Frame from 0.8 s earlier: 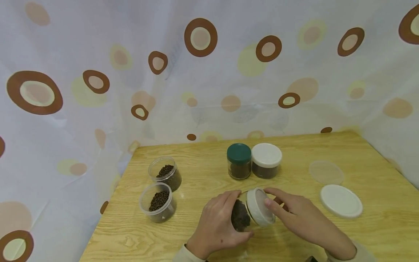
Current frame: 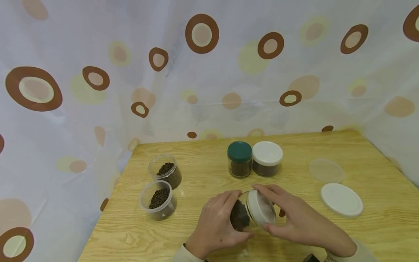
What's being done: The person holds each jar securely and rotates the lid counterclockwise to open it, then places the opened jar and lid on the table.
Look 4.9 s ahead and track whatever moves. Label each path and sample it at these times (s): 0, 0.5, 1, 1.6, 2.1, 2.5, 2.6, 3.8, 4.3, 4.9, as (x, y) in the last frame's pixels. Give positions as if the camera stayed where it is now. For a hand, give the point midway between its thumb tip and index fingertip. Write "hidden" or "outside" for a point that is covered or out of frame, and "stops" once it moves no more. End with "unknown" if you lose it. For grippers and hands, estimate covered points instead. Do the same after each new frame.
clear glass jar of dark beans: (240, 213) (240, 212) (241, 213) (240, 213) (239, 213) (240, 213) (239, 213) (240, 216) (241, 214) (227, 207)
left hand: (252, 208) (252, 208) (252, 208) (250, 209) (249, 209) (249, 209) (249, 209) (252, 211) (250, 211) (233, 202)
right hand: (258, 201) (262, 196) (264, 193) (258, 199) (259, 200) (260, 200) (260, 201) (261, 207) (262, 204) (264, 201)

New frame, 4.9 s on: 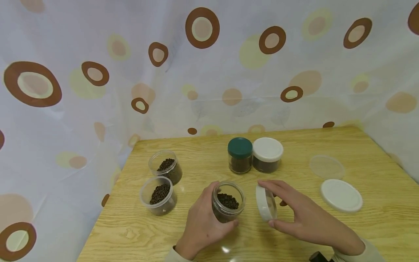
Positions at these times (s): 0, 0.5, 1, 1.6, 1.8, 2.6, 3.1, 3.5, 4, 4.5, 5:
clear glass jar of dark beans: (227, 203) (205, 206) (173, 217) (157, 221) (155, 220) (151, 217) stops
white screw lid: (266, 203) (271, 207) (286, 209) (288, 214) (289, 214) (296, 218) (337, 223) (358, 224) (357, 229) (356, 226) (353, 222)
left hand: (234, 198) (212, 201) (181, 211) (163, 214) (162, 213) (151, 211) (153, 214) (179, 211) (185, 210) (189, 213) (190, 214)
right hand: (264, 198) (267, 200) (281, 203) (285, 207) (286, 208) (293, 209) (332, 216) (353, 219) (354, 223) (352, 220) (348, 213)

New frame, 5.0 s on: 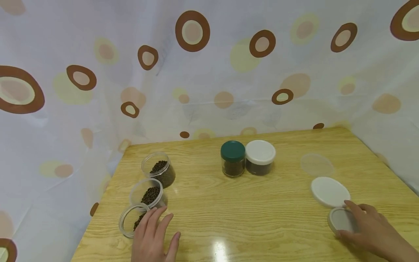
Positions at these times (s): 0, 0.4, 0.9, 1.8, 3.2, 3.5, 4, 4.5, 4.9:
clear glass jar of dark beans: (233, 167) (233, 167) (233, 167) (233, 167) (235, 166) (236, 161) (230, 157) (222, 186) (232, 203)
green screw lid: (233, 150) (233, 150) (233, 150) (233, 150) (234, 150) (235, 146) (232, 142) (230, 170) (243, 190)
left hand: (182, 220) (189, 215) (210, 195) (227, 155) (237, 155) (239, 150) (236, 148) (232, 174) (243, 191)
right hand: (340, 213) (327, 201) (286, 198) (269, 211) (274, 219) (275, 218) (274, 218) (270, 215) (267, 201)

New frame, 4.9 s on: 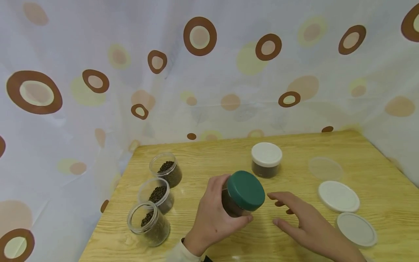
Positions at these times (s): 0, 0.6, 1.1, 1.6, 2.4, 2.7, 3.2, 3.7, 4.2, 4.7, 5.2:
clear glass jar of dark beans: (235, 202) (242, 206) (243, 208) (246, 207) (244, 209) (243, 209) (241, 207) (244, 209) (244, 209) (243, 210) (240, 208)
green screw lid: (246, 190) (258, 200) (260, 199) (264, 200) (261, 202) stops
left hand: (247, 192) (255, 199) (254, 201) (257, 201) (255, 203) (254, 202) stops
right hand: (271, 203) (255, 191) (257, 191) (260, 190) (258, 193) (258, 193) (262, 186) (262, 190) (260, 193) (258, 197) (259, 191)

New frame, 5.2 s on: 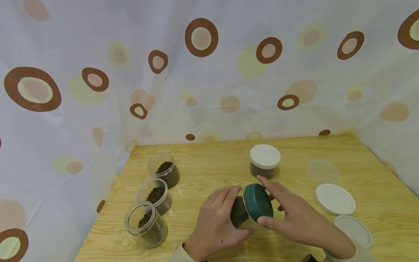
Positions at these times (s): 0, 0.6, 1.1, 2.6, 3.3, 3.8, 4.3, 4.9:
green screw lid: (259, 204) (258, 205) (261, 208) stops
right hand: (259, 193) (263, 190) (259, 197) (263, 195) (258, 205) (259, 203) (260, 197) (257, 203)

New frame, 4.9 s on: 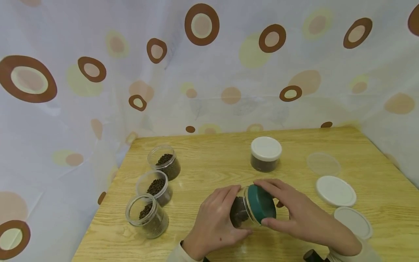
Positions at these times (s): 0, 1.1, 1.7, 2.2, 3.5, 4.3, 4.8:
clear glass jar of dark beans: (240, 210) (241, 210) (241, 208) (239, 208) (240, 207) (239, 209) (238, 200)
left hand: (251, 205) (251, 203) (250, 201) (248, 202) (250, 203) (249, 203) (241, 193)
right hand: (258, 196) (261, 195) (263, 187) (257, 197) (262, 185) (258, 198) (265, 194)

